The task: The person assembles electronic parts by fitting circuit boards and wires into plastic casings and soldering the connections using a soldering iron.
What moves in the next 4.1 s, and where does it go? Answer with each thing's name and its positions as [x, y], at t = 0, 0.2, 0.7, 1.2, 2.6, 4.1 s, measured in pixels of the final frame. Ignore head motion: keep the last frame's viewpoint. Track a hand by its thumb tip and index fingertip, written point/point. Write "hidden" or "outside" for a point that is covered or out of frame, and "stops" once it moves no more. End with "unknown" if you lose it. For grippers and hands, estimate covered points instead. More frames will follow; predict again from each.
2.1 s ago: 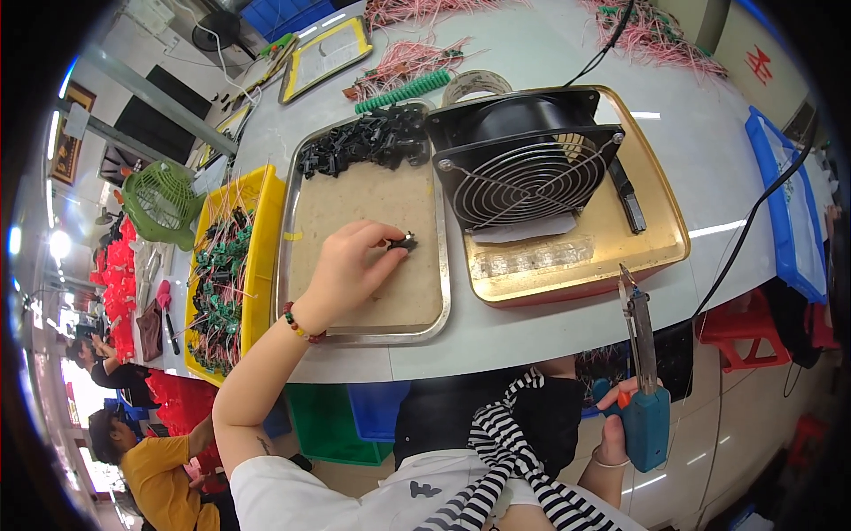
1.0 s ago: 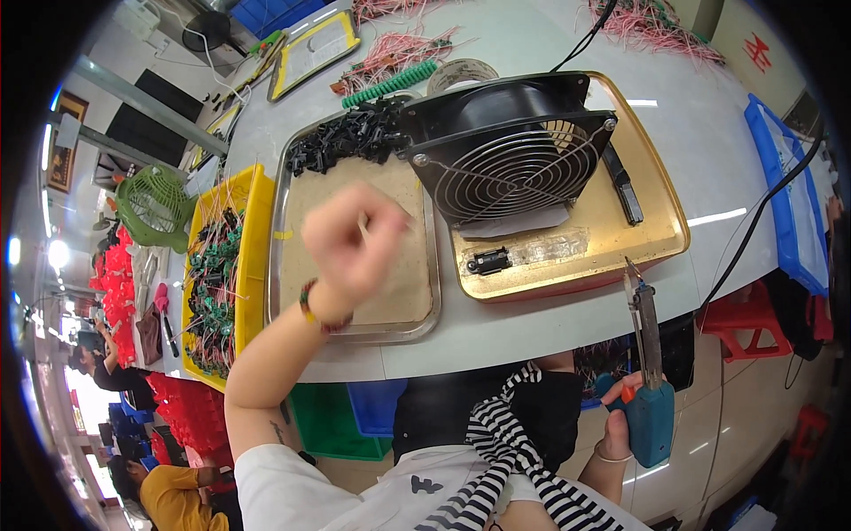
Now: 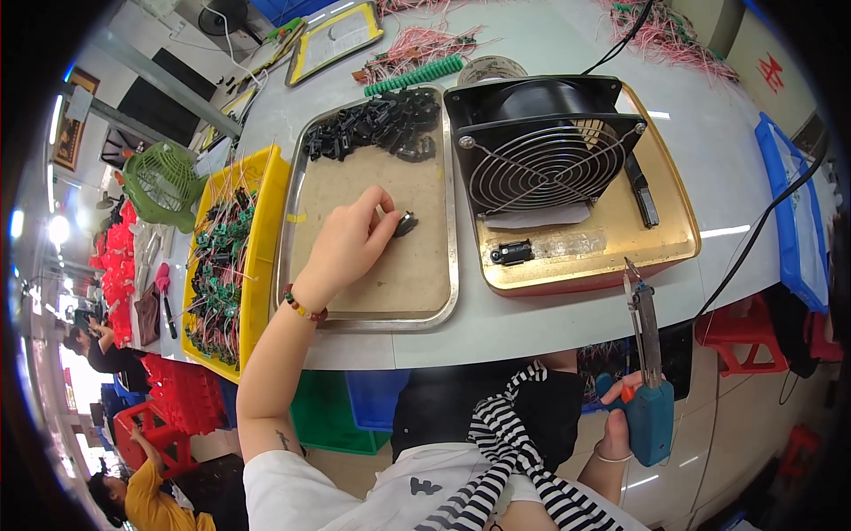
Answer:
teal soldering gun: [649, 380] [650, 383] [654, 390] [659, 386] [668, 377] [679, 380]
black plastic casing: [403, 224] [402, 226] [572, 246] [571, 246] [560, 246] [560, 246]
green circuit board with wires: hidden hidden hidden hidden [240, 61] [338, 268]
left hand: [395, 217]/[389, 214] [403, 233]/[398, 222] [545, 256]/[553, 242] [544, 269]/[548, 258] [239, 57]/[243, 59] [337, 300]/[325, 290]
right hand: [613, 411]/[633, 379] [615, 412]/[636, 381] [617, 419]/[636, 387] [619, 415]/[642, 382] [628, 412]/[651, 376] [636, 414]/[659, 381]

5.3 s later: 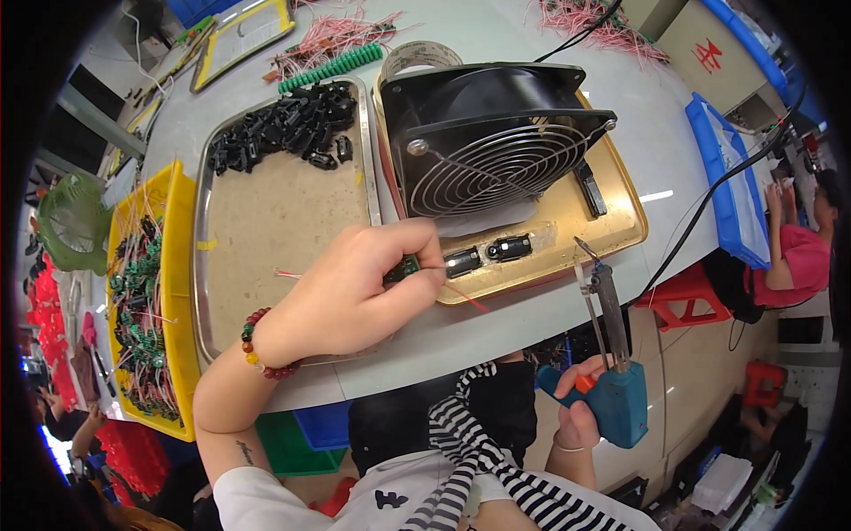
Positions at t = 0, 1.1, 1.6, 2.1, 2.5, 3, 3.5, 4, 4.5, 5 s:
teal soldering gun: [616, 364] [568, 379] [566, 379] [565, 378] [563, 377] [574, 377] [576, 376] [583, 371] [564, 377] [564, 376]
green circuit board with wires: [403, 269] [442, 277] [445, 278] [446, 277] [445, 279] [448, 277] [449, 278] [423, 247] [413, 226] [416, 224]
left hand: [428, 283]/[425, 282] [420, 266]/[430, 257] [423, 268]/[432, 257] [423, 268]/[432, 257] [418, 271]/[428, 257] [421, 270]/[430, 255] [418, 268]/[429, 256] [422, 282]/[423, 266] [406, 272]/[406, 266] [409, 274]/[409, 268]
right hand: [575, 407]/[596, 361] [530, 415]/[552, 388] [531, 416]/[551, 395] [527, 414]/[544, 394] [525, 413]/[539, 386] [529, 423]/[550, 380] [530, 422]/[551, 381] [538, 422]/[559, 377] [530, 421]/[551, 390] [531, 415]/[547, 390]

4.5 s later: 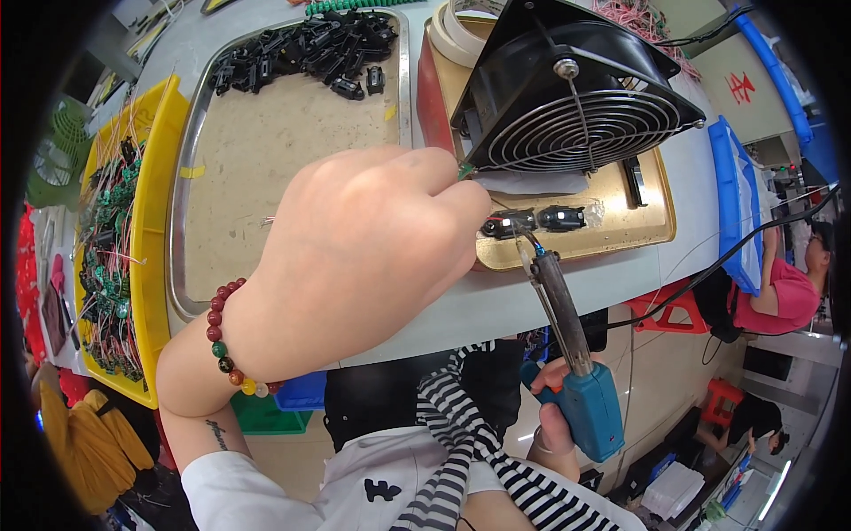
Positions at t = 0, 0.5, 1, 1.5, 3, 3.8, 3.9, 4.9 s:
teal soldering gun: [578, 364] [576, 362] [571, 361] [582, 365] [622, 337] [610, 327] [610, 327] [623, 341]
black plastic casing: [511, 223] [511, 223] [511, 223] [511, 223] [463, 250] hidden hidden hidden
green circuit board with wires: [465, 171] [470, 170] [470, 172] hidden [372, 236] [125, 193] [124, 194] hidden
right hand: [540, 406]/[562, 375] [538, 400]/[557, 375] [536, 397]/[561, 373] [546, 403]/[565, 367] [585, 385]/[598, 338] [575, 375]/[590, 332] [575, 375]/[590, 332] [591, 376]/[606, 342]

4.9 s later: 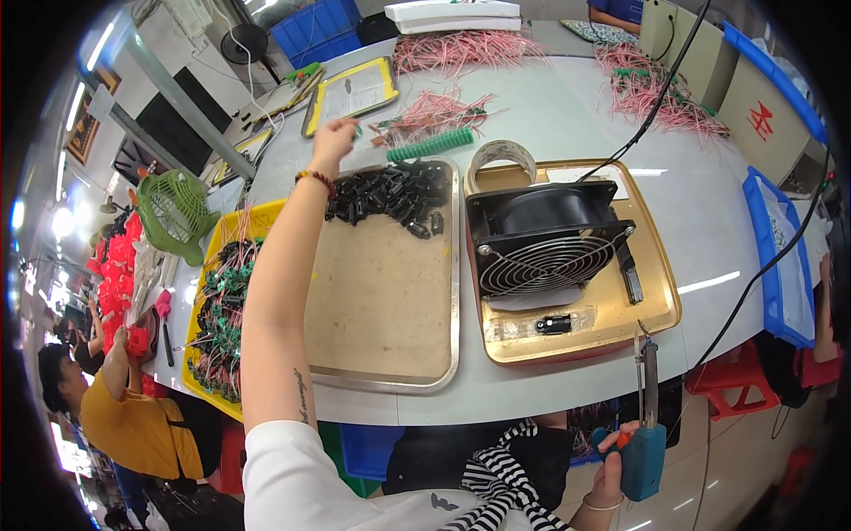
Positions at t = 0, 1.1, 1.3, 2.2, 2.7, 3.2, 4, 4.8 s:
teal soldering gun: [646, 422] [638, 434] [645, 432] [643, 433] [637, 432] [630, 433] [611, 431] [615, 431]
green circuit board with wires: [356, 131] [380, 311] [413, 333] [521, 331] [499, 332] [506, 334] [541, 340] [543, 341]
left hand: [355, 126]/[357, 124] [405, 318]/[388, 316] [438, 324]/[427, 338] [545, 350]/[557, 339] [519, 333]/[525, 328] [519, 329]/[523, 323] [531, 317]/[535, 313] [533, 318]/[537, 316]
right hand: [610, 453]/[634, 425] [607, 464]/[628, 434] [609, 462]/[632, 431] [606, 464]/[630, 435] [597, 463]/[622, 434] [591, 463]/[613, 434] [575, 459]/[592, 445] [574, 464]/[592, 445]

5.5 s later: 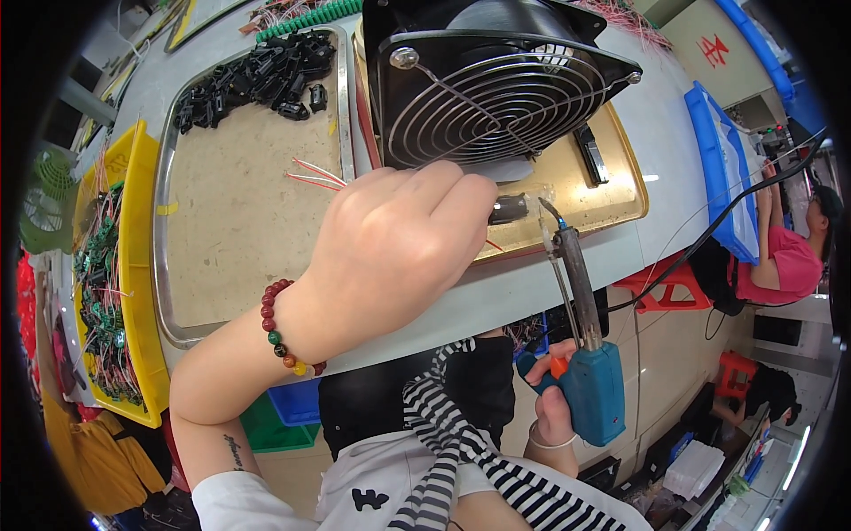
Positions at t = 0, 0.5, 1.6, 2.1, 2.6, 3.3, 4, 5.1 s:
teal soldering gun: [589, 341] [589, 340] [579, 353] [568, 343] [573, 340] [588, 349] [600, 347] [600, 326]
black plastic casing: [507, 208] [507, 208] [507, 208] [507, 208] [507, 208] [507, 208] [507, 208] [106, 88]
green circuit board with wires: [487, 239] [486, 239] [429, 178] [423, 176] [417, 176] [418, 174] [441, 182] [72, 140]
left hand: [463, 209]/[473, 202] [464, 208]/[475, 201] [440, 224]/[454, 215] [437, 229]/[453, 218] [438, 226]/[448, 219] [441, 228]/[444, 225] [420, 226]/[408, 204] [72, 137]/[77, 152]
right hand: [541, 391]/[564, 345] [541, 391]/[567, 343] [541, 390]/[559, 363] [534, 380]/[556, 357] [535, 386]/[553, 361] [550, 393]/[566, 352] [559, 396]/[581, 350] [566, 374]/[575, 334]

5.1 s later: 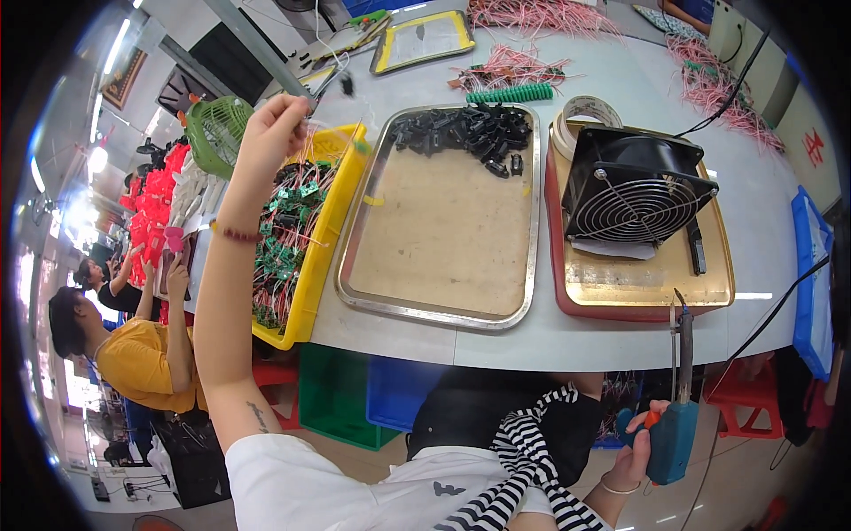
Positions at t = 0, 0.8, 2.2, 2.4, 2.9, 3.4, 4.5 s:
teal soldering gun: [679, 398] [669, 405] [667, 414] [667, 414] [668, 411] [673, 414] [672, 419]
black plastic casing: [497, 169] [497, 169] [565, 277] [570, 273] [569, 277] [558, 274] hidden
black plastic casing: [516, 165] [516, 165] [516, 165] [516, 165] [516, 165] [516, 165] [639, 277]
left hand: [308, 105]/[309, 118] [401, 152]/[393, 144] [553, 279]/[565, 276] [560, 276]/[570, 269] [571, 280]/[576, 271] [501, 170]/[511, 155] [615, 284]/[620, 274]

